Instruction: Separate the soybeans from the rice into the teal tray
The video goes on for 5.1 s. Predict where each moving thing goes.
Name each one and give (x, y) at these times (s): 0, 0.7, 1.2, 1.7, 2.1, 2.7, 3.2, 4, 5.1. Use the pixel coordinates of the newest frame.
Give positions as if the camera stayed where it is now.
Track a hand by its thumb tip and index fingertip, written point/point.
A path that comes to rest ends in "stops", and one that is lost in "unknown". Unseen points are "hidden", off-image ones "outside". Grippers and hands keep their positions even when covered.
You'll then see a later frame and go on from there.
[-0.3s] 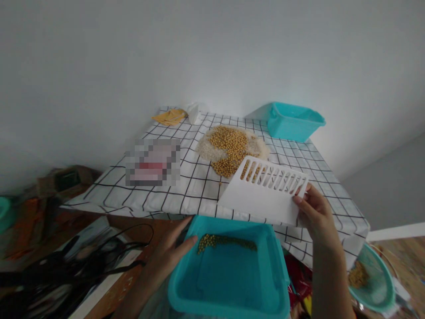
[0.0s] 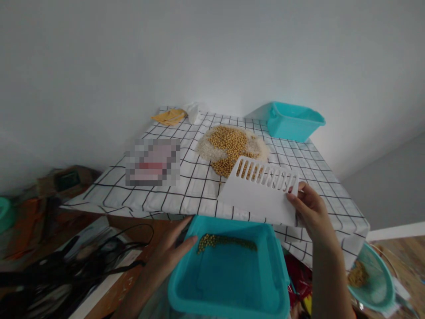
white slotted plastic scraper: (261, 190) (273, 177) (272, 177) (267, 180) (265, 182) (262, 181) (261, 184) (265, 187) (263, 194)
right hand: (289, 195)/(293, 193) (295, 188)/(300, 188) (296, 189)/(300, 190) (292, 191)/(296, 191) (291, 191)/(294, 191) (287, 190)/(291, 190) (288, 193)/(292, 192) (292, 194)/(295, 193) (292, 196)/(293, 194)

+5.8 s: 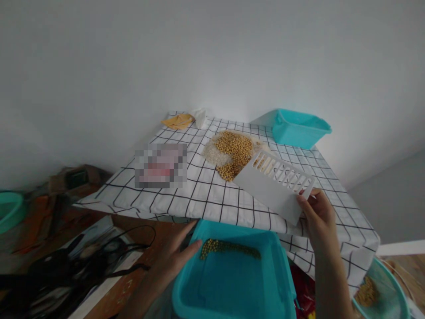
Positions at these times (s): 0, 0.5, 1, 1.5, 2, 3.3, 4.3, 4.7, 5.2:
white slotted plastic scraper: (276, 183) (281, 179) (275, 174) (269, 175) (270, 176) (271, 199) (296, 180) (293, 180) (290, 183)
right hand: (299, 197)/(303, 197) (304, 194)/(309, 196) (297, 188)/(302, 191) (290, 189)/(296, 191) (291, 189)/(296, 191) (298, 207)/(304, 208) (322, 192)/(325, 192) (319, 193)/(321, 192) (318, 194)/(319, 192)

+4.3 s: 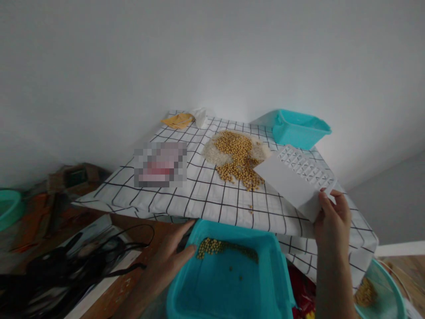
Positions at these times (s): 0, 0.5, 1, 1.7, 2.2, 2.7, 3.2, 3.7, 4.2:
white slotted plastic scraper: (296, 181) (293, 180) (289, 183) (286, 186) (278, 192) (283, 186) (290, 182) (286, 185) (286, 187)
right hand: (321, 192)/(324, 193) (318, 194)/(320, 193) (317, 194)/(318, 192) (313, 196)/(315, 194) (306, 202)/(310, 201) (312, 197)/(314, 200) (315, 195)/(317, 198) (310, 197)/(314, 199) (308, 197)/(312, 198)

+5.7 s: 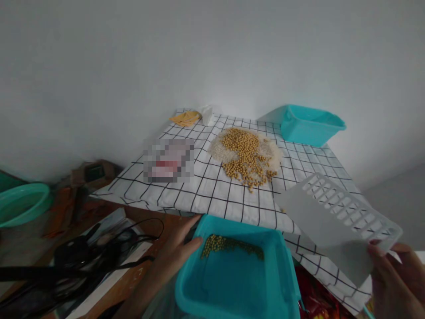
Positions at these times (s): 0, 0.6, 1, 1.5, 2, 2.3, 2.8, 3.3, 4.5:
white slotted plastic scraper: (337, 223) (324, 189) (298, 171) (296, 177) (297, 176) (296, 177) (297, 177) (295, 180) (294, 179)
right hand: (370, 255)/(381, 250) (355, 204)/(363, 201) (325, 187)/(331, 185) (324, 188)/(329, 186) stops

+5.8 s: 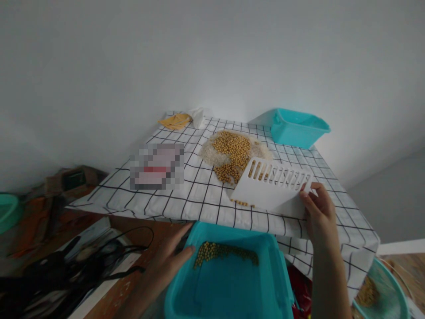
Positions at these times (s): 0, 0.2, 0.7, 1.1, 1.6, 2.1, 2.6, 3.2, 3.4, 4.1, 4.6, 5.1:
white slotted plastic scraper: (274, 186) (272, 188) (270, 190) (268, 192) (266, 194) (265, 195) (265, 198) (284, 175) (288, 175) (283, 180) stops
right hand: (301, 192)/(303, 190) (300, 193)/(301, 190) (298, 194)/(300, 192) (297, 196)/(298, 192) (296, 197)/(299, 194) (295, 198)/(298, 196) (296, 197)/(298, 194) (312, 187)/(313, 184) (315, 188)/(316, 185) (309, 188)/(311, 185) stops

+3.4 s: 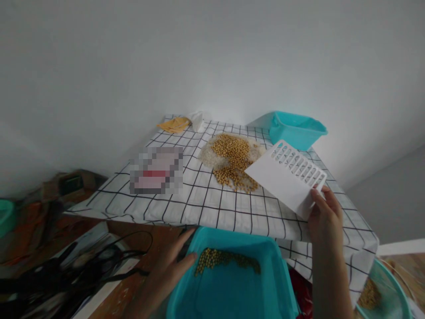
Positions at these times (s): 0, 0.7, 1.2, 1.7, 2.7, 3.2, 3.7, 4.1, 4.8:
white slotted plastic scraper: (287, 177) (282, 182) (278, 184) stops
right hand: (313, 190)/(315, 187) (308, 190)/(310, 187) (305, 191)/(308, 188) stops

